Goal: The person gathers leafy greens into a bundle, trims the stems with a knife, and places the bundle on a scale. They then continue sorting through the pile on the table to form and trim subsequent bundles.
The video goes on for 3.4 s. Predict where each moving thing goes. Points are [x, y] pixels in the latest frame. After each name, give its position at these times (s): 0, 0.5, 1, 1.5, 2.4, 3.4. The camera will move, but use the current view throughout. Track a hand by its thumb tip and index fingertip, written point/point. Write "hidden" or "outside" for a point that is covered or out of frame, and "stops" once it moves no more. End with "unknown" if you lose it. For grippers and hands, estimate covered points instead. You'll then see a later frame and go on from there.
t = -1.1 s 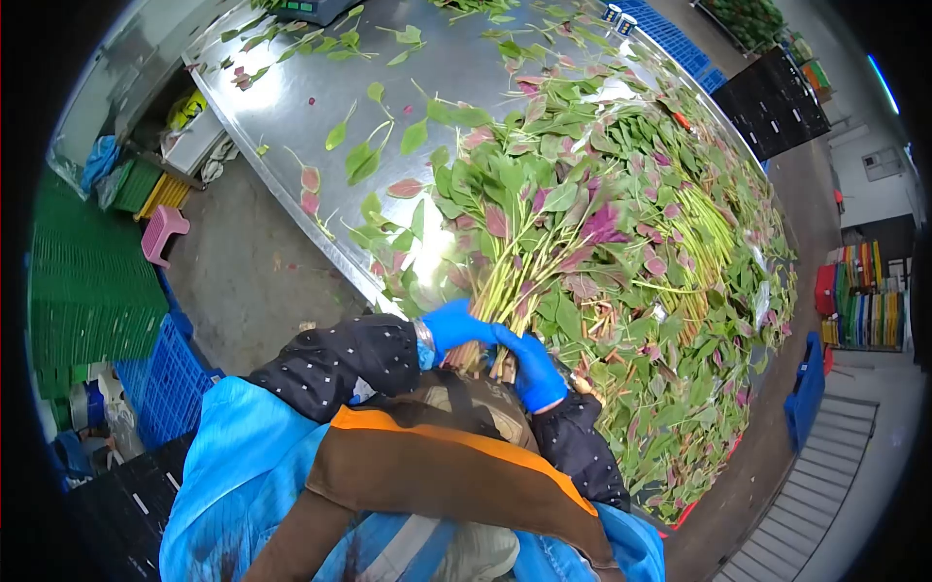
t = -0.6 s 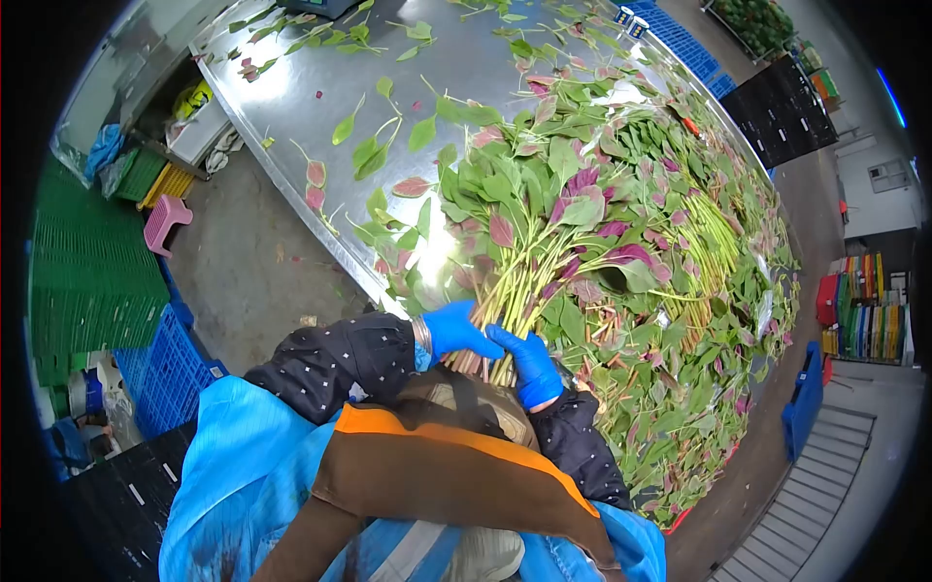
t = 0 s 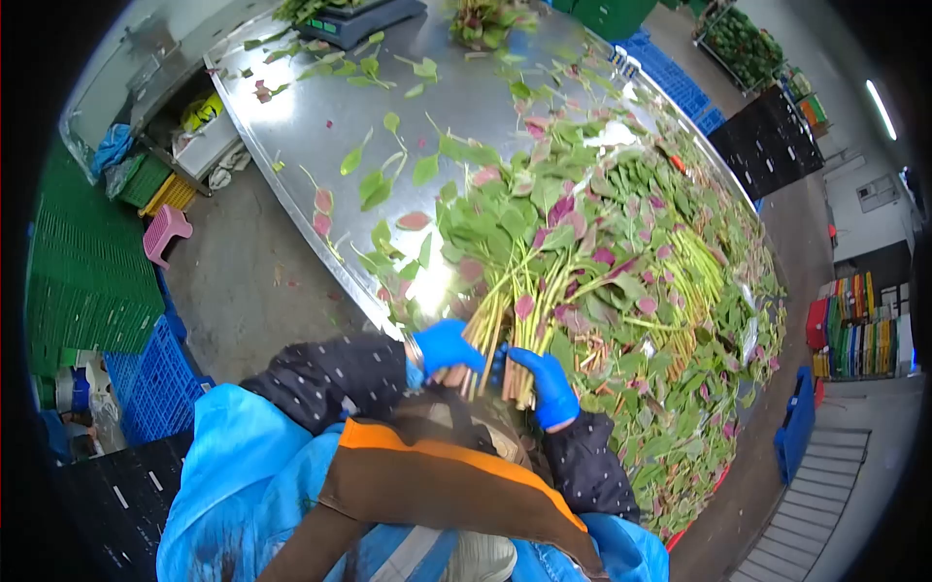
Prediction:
bunch of leafy amaranth greens: [521, 276] [565, 251] [606, 224] [541, 292] [539, 292] [534, 301]
left hand: [488, 365]/[493, 355] [485, 293]/[505, 287] [488, 120]/[488, 132] [517, 354]/[522, 352] [511, 356]/[512, 356] [517, 386]/[530, 352]
right hand: [513, 351]/[502, 348] [620, 341]/[614, 331] [759, 343]/[757, 338] [510, 354]/[505, 343] [546, 356]/[538, 362] [514, 389]/[512, 383]

